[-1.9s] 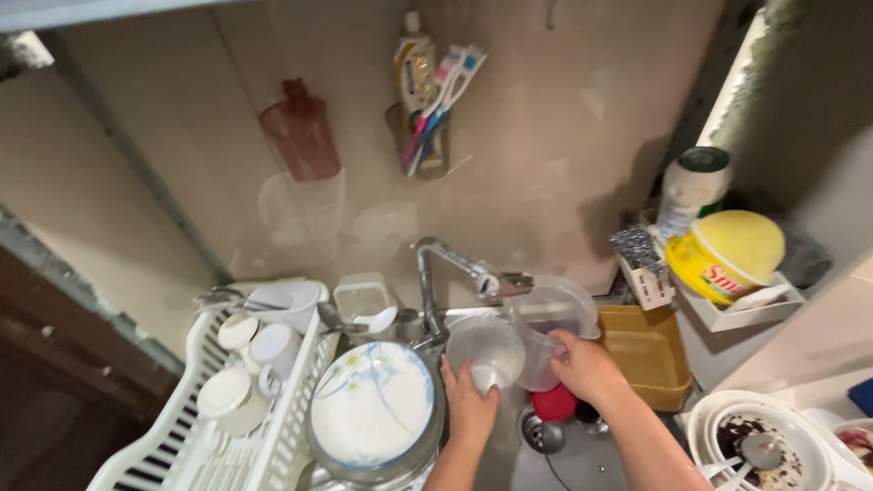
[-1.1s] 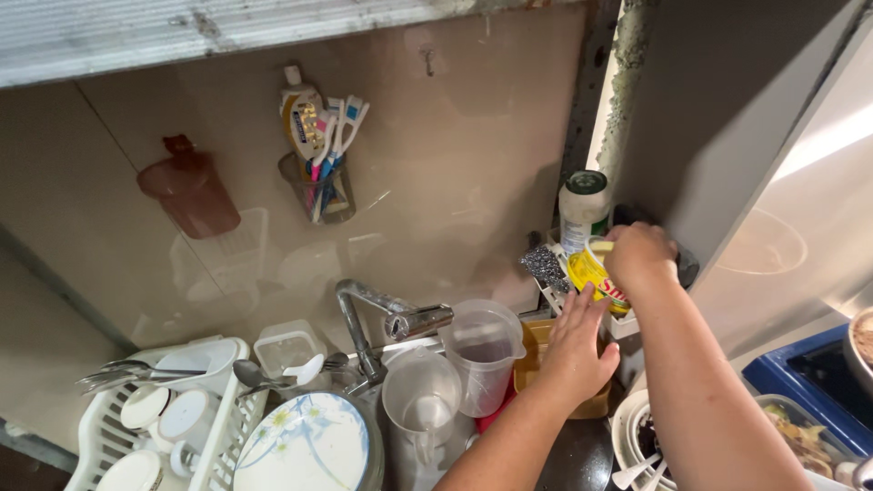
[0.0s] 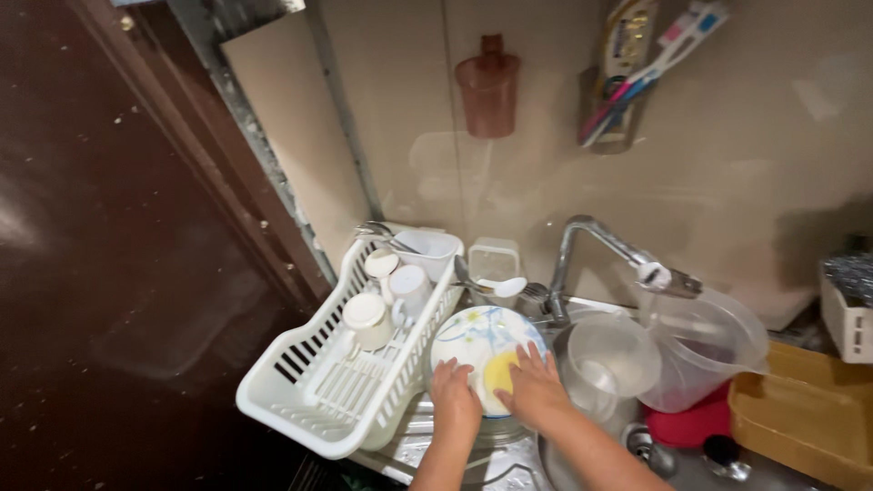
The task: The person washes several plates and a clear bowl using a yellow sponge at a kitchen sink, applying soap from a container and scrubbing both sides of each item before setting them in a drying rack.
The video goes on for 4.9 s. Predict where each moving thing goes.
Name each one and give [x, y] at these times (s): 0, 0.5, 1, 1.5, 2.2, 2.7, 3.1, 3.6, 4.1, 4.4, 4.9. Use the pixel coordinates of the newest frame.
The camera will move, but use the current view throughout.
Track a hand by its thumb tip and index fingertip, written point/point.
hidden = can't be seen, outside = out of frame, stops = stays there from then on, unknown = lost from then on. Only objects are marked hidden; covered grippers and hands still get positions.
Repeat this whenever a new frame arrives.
round yellow sponge: [503, 374] [497, 366] [520, 353] [503, 375] [500, 373] [500, 374] [505, 384] stops
white plate with blue floral pattern: [488, 359] [492, 363] [496, 365] [493, 366] [500, 366] [501, 367] [506, 377] stops
left hand: [469, 388]/[470, 369] [447, 386]/[445, 354] [443, 385]/[431, 349] [450, 387]/[437, 369] [455, 387]/[428, 361] [458, 392]/[431, 359] [460, 397]/[436, 360] [454, 390]/[433, 356] [458, 390]/[437, 355] [457, 388]/[431, 354] [452, 385]/[436, 359]
right hand: [503, 391]/[513, 363] [513, 377]/[493, 359] [534, 372]/[522, 344] [510, 384]/[509, 358] [542, 385]/[557, 356] [544, 392]/[551, 358] [550, 405]/[562, 373] [607, 403]/[631, 382] [641, 402]/[635, 366] [612, 397]/[616, 382] [563, 385]/[570, 375]

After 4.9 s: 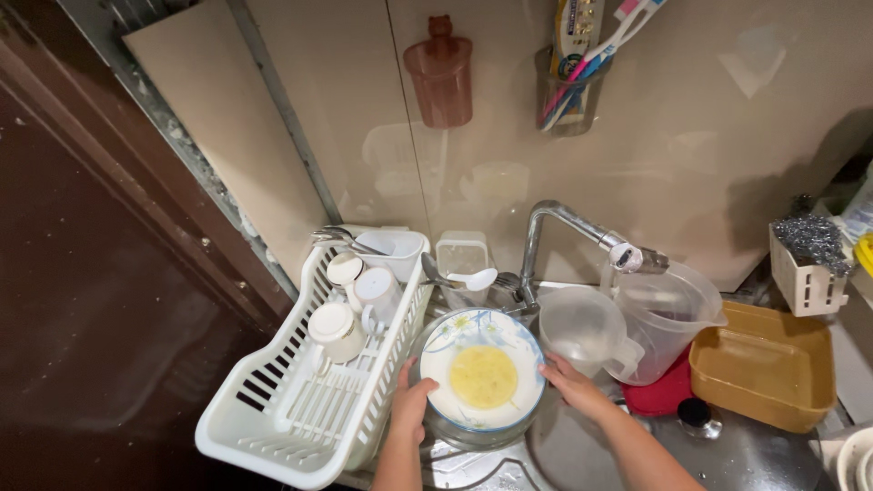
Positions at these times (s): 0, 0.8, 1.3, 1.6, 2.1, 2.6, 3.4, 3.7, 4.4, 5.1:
round yellow sponge: [483, 376] [568, 440] [634, 455] [649, 446] [622, 414] [617, 416] [606, 413] [577, 401] [549, 376] [537, 412]
white plate with blue floral pattern: [482, 370] [559, 435] [623, 445] [637, 436] [622, 431] [618, 436] [611, 437] [618, 442] [595, 421] [567, 399]
clear glass bowl: [479, 405] [557, 465] [621, 481] [634, 477] [628, 477] [627, 487] [609, 489] stops
left hand: [433, 384]/[413, 358] [503, 445]/[484, 426] [570, 433]/[553, 424] [581, 426]/[571, 417] [571, 419]/[563, 414] [567, 424]/[551, 400] [555, 422]/[551, 419] [563, 414]/[561, 405] [549, 385]/[536, 373] [517, 375]/[502, 357]
right hand: [544, 367]/[549, 356] [608, 419]/[592, 426] [673, 457]/[656, 458] [695, 449]/[686, 447] [672, 446]/[674, 431] [664, 455]/[684, 443] [652, 447]/[669, 419] [579, 431]/[575, 401] [553, 421]/[545, 388] [559, 449]/[541, 423]

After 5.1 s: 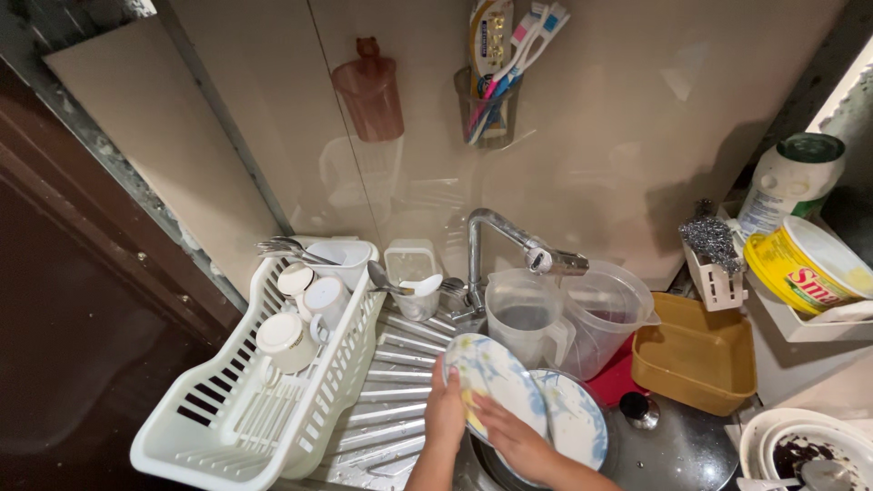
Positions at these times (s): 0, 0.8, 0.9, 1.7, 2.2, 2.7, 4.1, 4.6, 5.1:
round yellow sponge: [475, 404] [509, 340] [506, 362] [558, 368] [522, 396] hidden [541, 354] [529, 354] [596, 341]
white plate with blue floral pattern: [496, 389] [542, 376] [544, 366] [526, 353] [535, 351] [550, 374] [562, 383] [549, 365] [542, 350]
left hand: [450, 369]/[439, 354] [478, 358]/[477, 343] [483, 352]/[484, 337] [468, 342]/[473, 327] [472, 330]/[485, 327] [499, 364]/[506, 349] [547, 389]/[550, 375] [521, 364]/[530, 355] [497, 354]/[508, 342]
right hand: [490, 435]/[475, 413] [512, 377]/[504, 345] [504, 398]/[492, 367] [555, 375]/[548, 365] [541, 422]/[524, 403] [619, 344]/[599, 339] [557, 360]/[556, 336] [533, 376]/[536, 352] [606, 347]/[606, 333]

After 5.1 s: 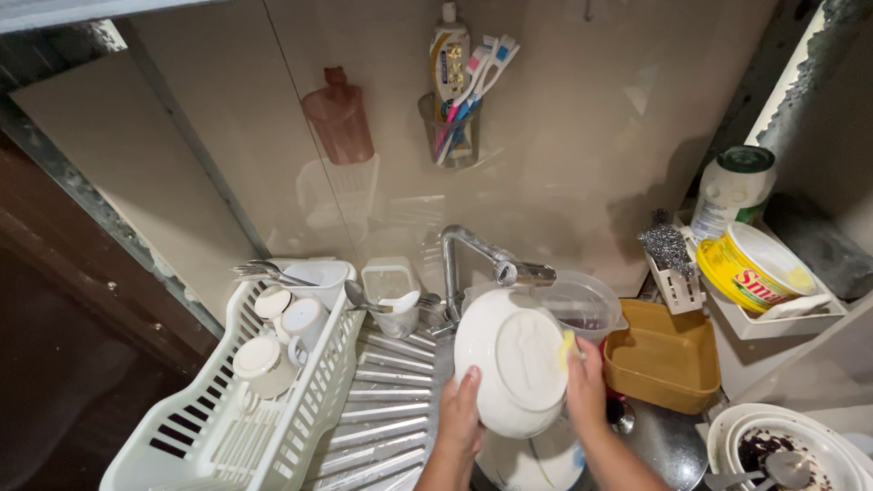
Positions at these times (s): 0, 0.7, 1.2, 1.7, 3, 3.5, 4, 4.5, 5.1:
round yellow sponge: [566, 351] [560, 340] [582, 346] [487, 427] [434, 401] [452, 400] [463, 394] [471, 403] [475, 406]
white plate with blue floral pattern: [513, 363] [549, 389] [516, 386] [495, 387] [468, 430] [479, 433] [480, 429] [485, 431] [486, 433]
left hand: [470, 368]/[481, 356] [535, 449]/[551, 440] [459, 381]/[463, 369] [432, 383]/[441, 378] [400, 411]/[410, 400] [412, 414]/[423, 401] [414, 412]/[422, 399] stops
right hand: [574, 356]/[574, 342] [593, 347]/[553, 352] [581, 347]/[587, 331] [487, 459]/[473, 426] [429, 379]/[430, 350] [450, 376]/[445, 362] [467, 374]/[460, 362] stops

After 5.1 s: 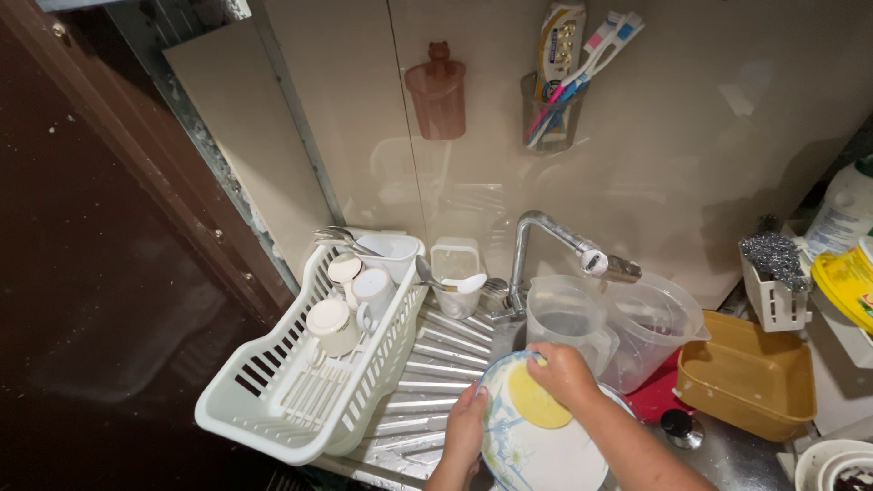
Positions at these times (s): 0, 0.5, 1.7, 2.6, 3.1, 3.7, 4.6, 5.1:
round yellow sponge: [540, 394] [541, 395] [535, 409] [624, 428] [604, 403] [587, 419] [578, 344] [606, 352]
white plate with blue floral pattern: [546, 424] [545, 426] [471, 385] stops
white plate with blue floral pattern: [618, 406] [618, 406] [618, 406] [616, 421] [655, 417] [628, 377] [694, 363] [700, 369]
left hand: [484, 391]/[491, 381] [486, 392]/[491, 380] [425, 389]/[430, 382] [542, 429]/[525, 415] [552, 415]/[549, 401] [505, 370]/[505, 361] [529, 359]/[527, 346] [540, 372]/[537, 356]
right hand: [529, 361]/[531, 349] [533, 359]/[531, 349] [536, 424]/[530, 403] [641, 433]/[633, 415] [605, 416]/[607, 390] [609, 435]/[589, 417] [584, 375]/[581, 347] [595, 345]/[619, 338]

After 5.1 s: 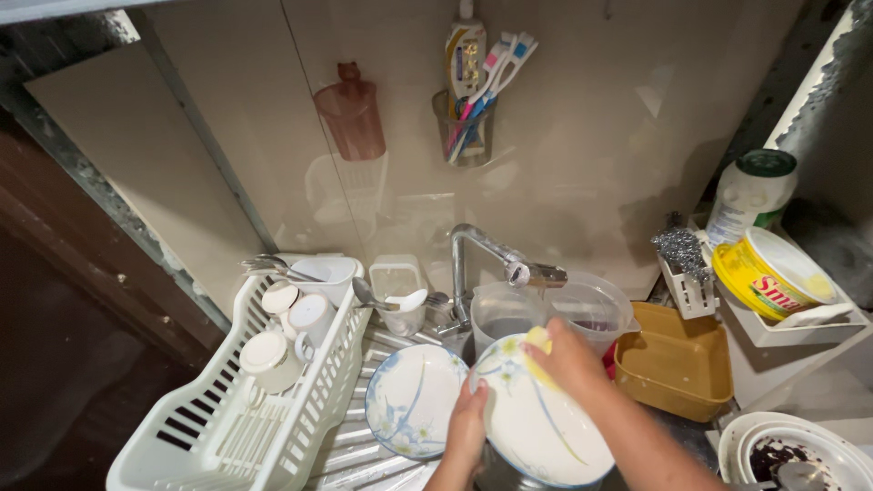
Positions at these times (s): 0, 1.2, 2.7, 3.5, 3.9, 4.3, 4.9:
round yellow sponge: [540, 355] [495, 380] [598, 347] [495, 369] [553, 380] [606, 340] [569, 351]
white plate with blue floral pattern: [542, 411] [535, 391] [536, 390] [523, 393] [512, 370] [536, 374] [504, 397]
left hand: [480, 383]/[478, 366] [476, 375]/[475, 355] [487, 388]/[489, 370] [493, 388]/[500, 376] [474, 371]/[481, 359] [482, 381]/[491, 392] [451, 391]/[446, 384]
right hand: [529, 349]/[552, 339] [494, 414]/[486, 385] [598, 348]/[582, 349] [518, 403]/[505, 383] [550, 408]/[562, 379] [608, 344]/[594, 337] [570, 364]/[550, 364]

